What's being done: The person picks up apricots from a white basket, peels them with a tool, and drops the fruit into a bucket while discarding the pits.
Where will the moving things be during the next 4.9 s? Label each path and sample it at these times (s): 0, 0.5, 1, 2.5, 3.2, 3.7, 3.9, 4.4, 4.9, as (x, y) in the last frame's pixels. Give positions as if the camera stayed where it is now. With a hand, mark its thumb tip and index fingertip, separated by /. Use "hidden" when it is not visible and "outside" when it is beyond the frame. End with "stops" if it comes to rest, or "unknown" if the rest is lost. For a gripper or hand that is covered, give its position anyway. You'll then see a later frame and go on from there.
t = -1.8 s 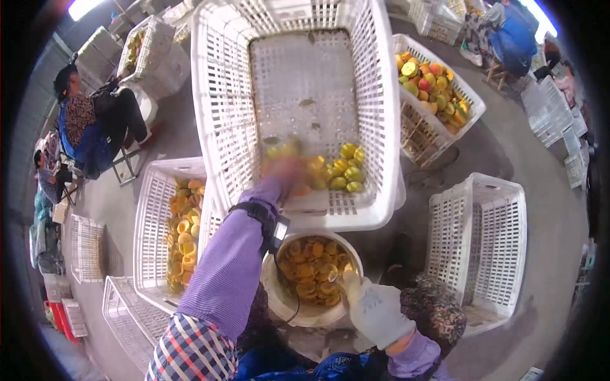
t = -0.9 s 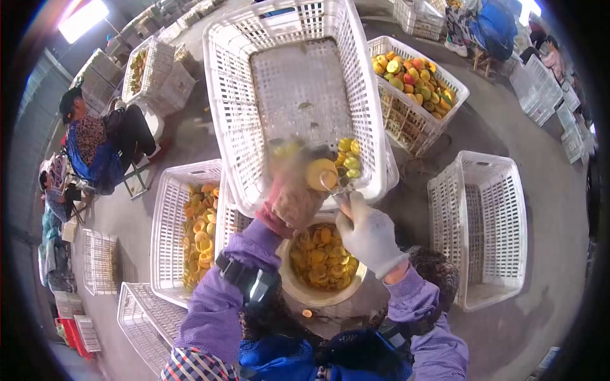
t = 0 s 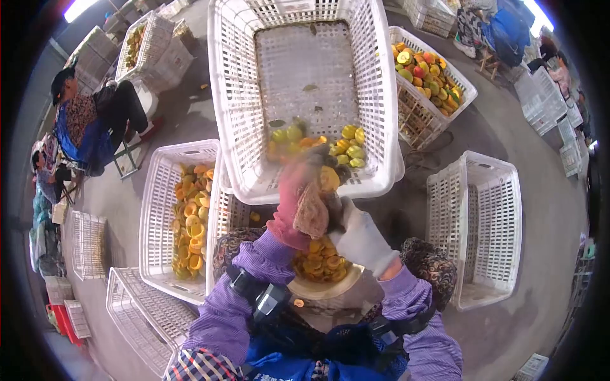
metal pitting knife with wooden handle: (334, 208) (325, 224) (308, 259) (346, 213) (332, 219) (333, 221) (336, 221) (325, 224) (326, 227)
orange-yellow apricot half: (328, 180) (324, 198) (299, 242) hidden hidden hidden hidden hidden hidden
greenish-yellow apricot half: hidden hidden hidden (318, 189) (315, 200) (316, 207) (318, 201) (316, 194) (313, 202)
left hand: (322, 172)/(322, 164) (326, 185)/(330, 163) (289, 214)/(294, 189) (320, 190)/(323, 161) (317, 201)/(313, 182) (313, 193)/(323, 188) (311, 185)/(322, 175) (311, 183)/(311, 180) (305, 170)/(324, 178)
right hand: (334, 228)/(335, 200) (319, 242)/(322, 241) (308, 284)/(309, 285) (342, 226)/(351, 214) (338, 234)/(341, 218) (341, 244)/(339, 221) (337, 239)/(338, 218) (316, 243)/(323, 220) (320, 244)/(323, 229)

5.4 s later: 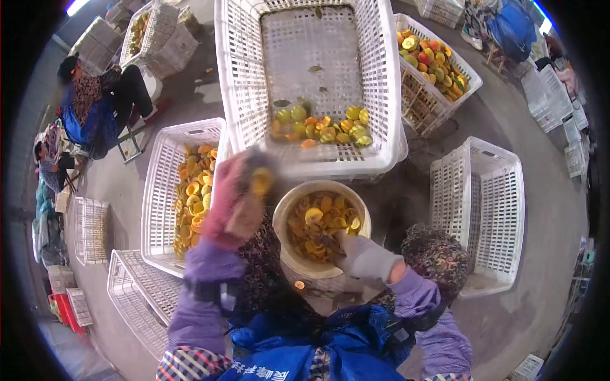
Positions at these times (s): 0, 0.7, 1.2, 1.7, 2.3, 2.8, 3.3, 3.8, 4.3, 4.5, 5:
metal pitting knife with wooden handle: (331, 244) (340, 243) (356, 173) (345, 187) (336, 198) (332, 199) (316, 231) (333, 246) (357, 240) (369, 224) (356, 186)
yellow apricot half: hidden hidden (329, 142) (327, 166) (326, 168) (324, 176) (304, 204) hidden hidden hidden hidden
left hand: (263, 164)/(270, 166) (334, 135)/(331, 132) (326, 142)/(328, 133) (330, 165)/(329, 147) (314, 144)/(331, 134) (322, 156)/(334, 136) (302, 174)/(315, 165) (185, 178)/(188, 169) (332, 132)/(331, 120) (330, 131)/(329, 122) (342, 172)/(347, 151)
right hand: (334, 254)/(336, 245) (353, 256)/(349, 236) (353, 194)/(363, 181) (344, 206)/(350, 184) (337, 216)/(338, 189) (321, 213)/(322, 212) (313, 255)/(315, 260) (342, 249)/(346, 246) (370, 249)/(367, 231) (372, 234)/(377, 220) (353, 204)/(364, 191)

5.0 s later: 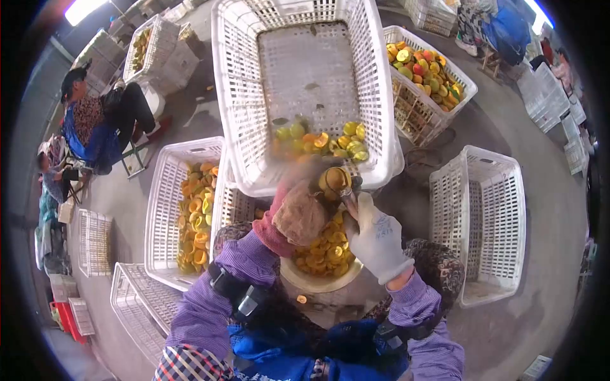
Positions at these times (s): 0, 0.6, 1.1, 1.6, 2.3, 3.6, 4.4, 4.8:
metal pitting knife with wooden handle: (350, 202) (341, 209) (333, 216) (322, 233) (339, 263) (358, 237) (332, 207) (335, 210)
yellow apricot half: (335, 181) (328, 184) (322, 190) (314, 212) (202, 188) hidden hidden hidden
orange-yellow apricot half: hidden hidden hidden hidden hidden (324, 146) (315, 186) (319, 185)
left hand: (335, 189)/(339, 169) (324, 187)/(317, 162) (314, 186)/(317, 176) (309, 190)/(324, 195) (214, 180)/(211, 163) (324, 152)/(326, 143) (303, 186)/(315, 171) (315, 192)/(314, 174)
right hand: (347, 219)/(357, 207) (339, 227)/(347, 206) (328, 233)/(330, 203) (313, 257)/(319, 261) (346, 267)/(345, 256) (364, 250)/(367, 235) (335, 227)/(337, 203) (336, 224)/(339, 201)

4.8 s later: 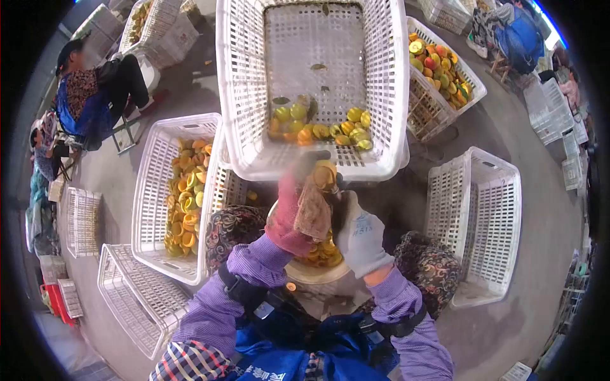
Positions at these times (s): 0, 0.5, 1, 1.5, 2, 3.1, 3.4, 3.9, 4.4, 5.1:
metal pitting knife with wooden handle: (338, 202) (334, 207) (332, 243) (333, 255) (372, 213) (417, 190) (384, 189) (350, 211) (339, 224) (319, 230)
orange-yellow apricot half: (324, 174) (329, 183) (220, 187) hidden hidden hidden hidden hidden hidden hidden
pale green apricot half: hidden hidden hidden hidden hidden (348, 124) (363, 153) (328, 187) (318, 194) (305, 202)
left hand: (320, 181)/(319, 162) (318, 175)/(330, 167) (209, 172)/(219, 160) (333, 133)/(330, 124) (337, 120)/(342, 117) (344, 125)/(352, 112) (357, 167)/(365, 138) (337, 201)/(335, 158) (322, 174)/(330, 171) (297, 191)/(314, 184)
right hand: (338, 217)/(344, 192) (327, 229)/(323, 209) (336, 253)/(341, 246) (340, 264)/(343, 249) (373, 233)/(380, 214) (408, 205)/(413, 192) (373, 207)/(381, 201) (348, 234)/(359, 215) (331, 238)/(339, 208) (307, 252)/(313, 234)

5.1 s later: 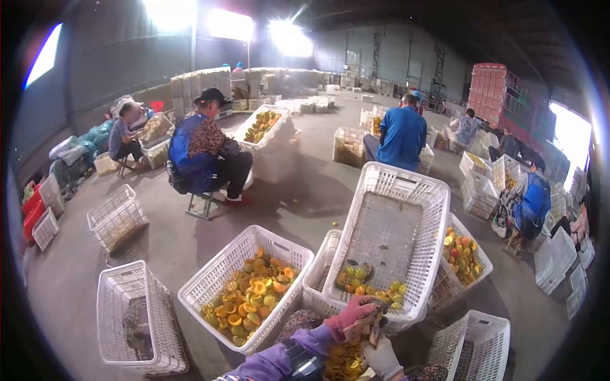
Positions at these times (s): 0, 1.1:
left hand: (377, 307)/(383, 307) (368, 289)/(374, 283)
right hand: (366, 342)/(370, 335) (355, 334)/(356, 329)

